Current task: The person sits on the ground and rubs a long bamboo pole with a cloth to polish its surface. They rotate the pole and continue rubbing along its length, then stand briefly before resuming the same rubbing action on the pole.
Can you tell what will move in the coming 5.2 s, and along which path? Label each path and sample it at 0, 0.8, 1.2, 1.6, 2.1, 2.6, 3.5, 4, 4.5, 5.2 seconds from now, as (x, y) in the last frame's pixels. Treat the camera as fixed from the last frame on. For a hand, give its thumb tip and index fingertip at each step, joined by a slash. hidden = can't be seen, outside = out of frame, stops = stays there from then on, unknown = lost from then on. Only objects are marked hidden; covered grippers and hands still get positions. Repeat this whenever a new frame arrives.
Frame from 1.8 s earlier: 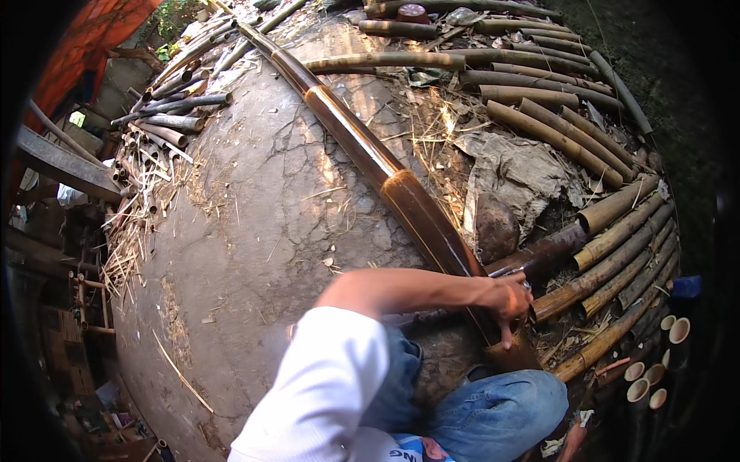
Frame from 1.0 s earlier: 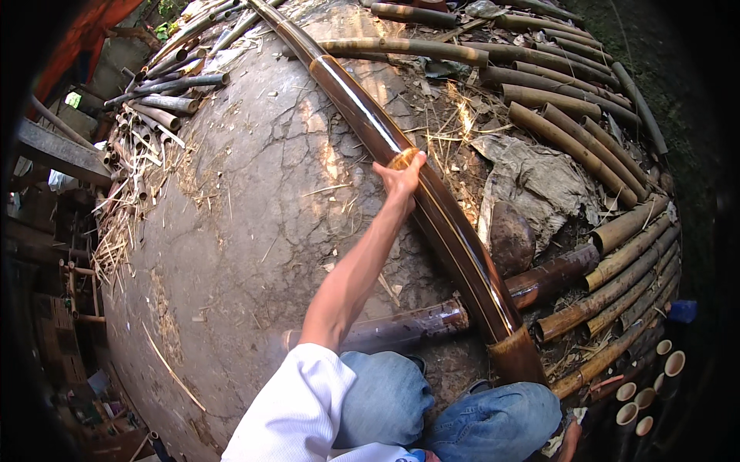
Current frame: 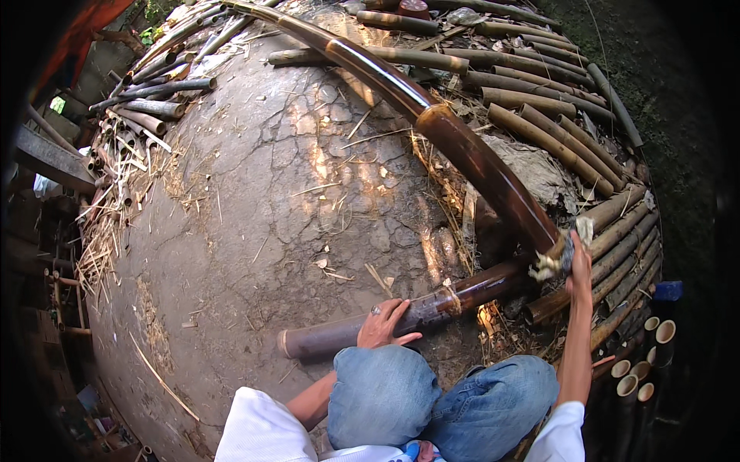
long glossy brown bamboo pole: (387, 79) (386, 77) (368, 71) (348, 36) (361, 33) (361, 33) (361, 33) (361, 33) (325, 11) (293, 2)
small whitish scrubbing cloth: (567, 248) (551, 233) (540, 230) (489, 124) (448, 133) (510, 151) (553, 167) (538, 168) (508, 177) (462, 122)
left hand: (419, 335)/(407, 303) (416, 328)/(404, 307) (417, 334)/(403, 309) (406, 338)/(402, 316) (397, 335)/(401, 316) (402, 333)/(403, 317) (491, 124)/(483, 135) (412, 23)/(410, 35) (408, 8)/(407, 19) (356, 3)/(357, 14)
right hand: (572, 236)/(566, 238) (550, 217)/(570, 225) (534, 210)/(547, 209) (482, 121)/(489, 118) (445, 136)/(454, 129) (507, 155)/(516, 152) (542, 158)/(539, 167) (521, 160)/(522, 181) (509, 160)/(507, 174) (458, 109)/(475, 122)

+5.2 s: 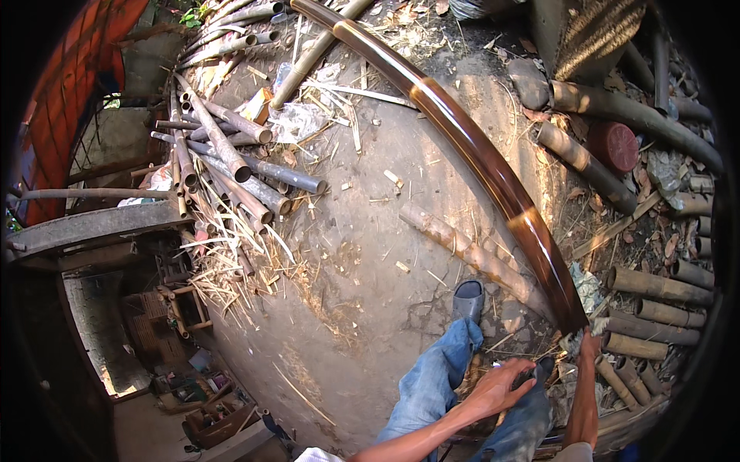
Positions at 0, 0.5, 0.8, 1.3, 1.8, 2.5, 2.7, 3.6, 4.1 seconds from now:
long glossy brown bamboo pole: (430, 97) (392, 56) (356, 34) stops
small whitish scrubbing cloth: (582, 337) (501, 153) (498, 162) (628, 335) (638, 318) outside outside outside (522, 458)
short mottled tan bamboo piece: (480, 260) (480, 260) (480, 260) (480, 260) (480, 260) (480, 260) (514, 282) (538, 274) (541, 294)
left hand: (532, 382)/(531, 364) (525, 364)/(523, 348) (528, 354)/(526, 337) (492, 350)/(498, 336) (342, 375)/(345, 377) (477, 338)/(479, 322) (500, 288)/(516, 268) (511, 281)/(520, 258) (385, 348)/(377, 351)
right hand: (586, 326)/(593, 331) (500, 143)/(498, 145) (489, 155)/(490, 156) (631, 322)/(621, 327) (620, 332)/(645, 327) outside outside outside (513, 456)/(526, 461)

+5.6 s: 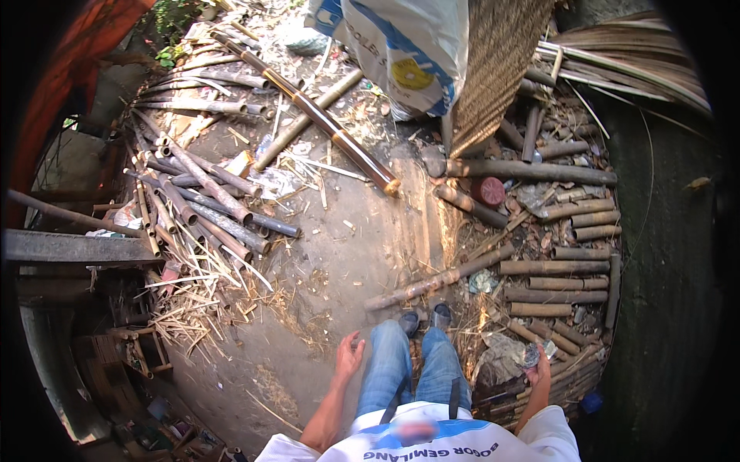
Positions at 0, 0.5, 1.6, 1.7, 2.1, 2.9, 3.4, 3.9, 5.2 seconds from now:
small whitish scrubbing cloth: (532, 356) (543, 299) hidden hidden hidden hidden hidden (479, 251) (423, 405)
left hand: (362, 343)/(356, 334) (326, 359)/(325, 355) (282, 307)/(283, 306) (281, 295)/(283, 295) (251, 207)/(252, 206) (251, 209)/(255, 211) (248, 209)/(257, 220) (258, 210)/(260, 212) (270, 272)/(275, 271)
right hand: (539, 345)/(532, 346) (562, 287)/(548, 284) (482, 204)/(484, 217) (480, 202)/(486, 216) (470, 189)/(490, 197) (440, 193)/(468, 196) (443, 214)/(474, 218) (461, 257)/(488, 263) (409, 403)/(426, 411)

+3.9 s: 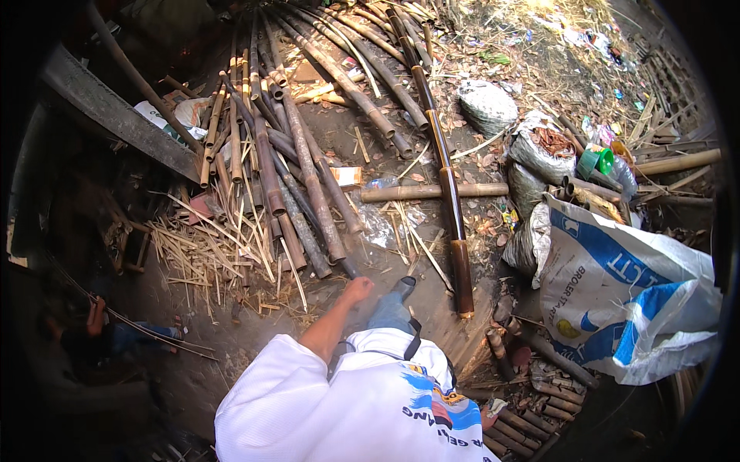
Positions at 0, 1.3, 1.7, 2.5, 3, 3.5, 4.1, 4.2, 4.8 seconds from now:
small whitish scrubbing cloth: (495, 408) outside outside outside outside outside outside outside outside
left hand: (373, 286)/(370, 284) (352, 345)/(353, 341) (289, 347)/(287, 346) (321, 360)/(320, 355) (353, 405)/(352, 397) (331, 416)/(331, 408) (364, 439)/(366, 431) (363, 438)/(365, 430) (331, 423)/(330, 417)
right hand: (484, 406)/(493, 416) outside outside outside outside outside outside outside outside

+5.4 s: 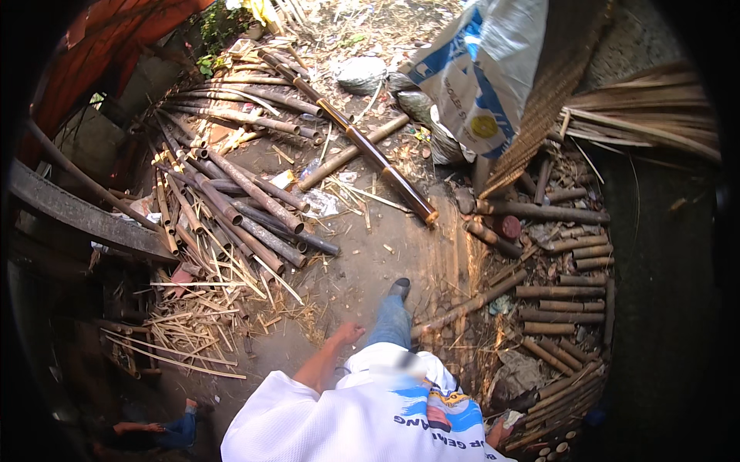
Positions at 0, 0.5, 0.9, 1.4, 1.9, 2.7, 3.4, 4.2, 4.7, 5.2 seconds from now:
small whitish scrubbing cloth: (510, 419) (531, 332) (529, 311) (535, 299) hidden hidden (527, 383) outside outside outside
left hand: (364, 331)/(362, 330) (341, 271)/(343, 274) (344, 293)/(345, 298) (348, 263)/(354, 271) (360, 292)/(358, 301) (353, 284)/(353, 288) (352, 285)/(353, 287) (419, 331)/(418, 324) (418, 366)/(416, 359) (345, 399)/(342, 395)
right hand: (502, 411)/(513, 418) (520, 337)/(539, 339) (518, 308)/(534, 309) (520, 302)/(534, 306) (519, 292)/(534, 294) (519, 310)/(536, 313) (512, 381)/(526, 389) outside outside outside

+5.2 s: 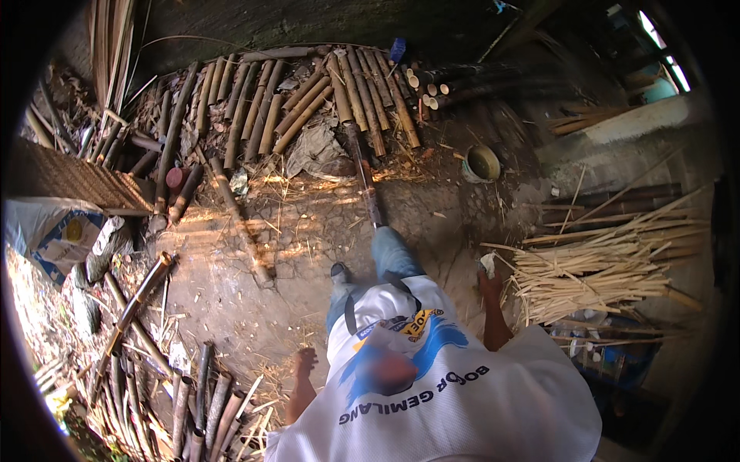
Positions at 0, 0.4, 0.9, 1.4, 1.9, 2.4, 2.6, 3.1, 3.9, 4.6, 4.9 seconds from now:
small whitish scrubbing cloth: (487, 264) (506, 261) (535, 231) (523, 215) (508, 179) (483, 170) (476, 168) (456, 154) (420, 131) (386, 144) (432, 123)
long brown bamboo pole with gray patches: (480, 102) (480, 102) (480, 102) (480, 102) (480, 102) (480, 102) (480, 102) (471, 102) (443, 129) stops
left hand: (313, 348)/(313, 349) (320, 272)/(318, 273) (438, 228)/(436, 222) (430, 242)/(424, 246) (459, 248)/(456, 252) (436, 141)/(428, 143) (439, 106)/(425, 107) (446, 111)/(441, 113) (390, 168)/(388, 168) (380, 147)/(382, 148) (374, 149)/(378, 154)
right hand: (477, 273)/(492, 267) (499, 265)/(508, 263) (531, 236)/(535, 235) (520, 220)/(525, 219) (506, 184)/(511, 180) (484, 174)/(487, 170) (477, 171)/(480, 166) (468, 185)/(470, 184) (418, 134)/(423, 133) (397, 140)/(396, 136) (429, 126)/(430, 122)

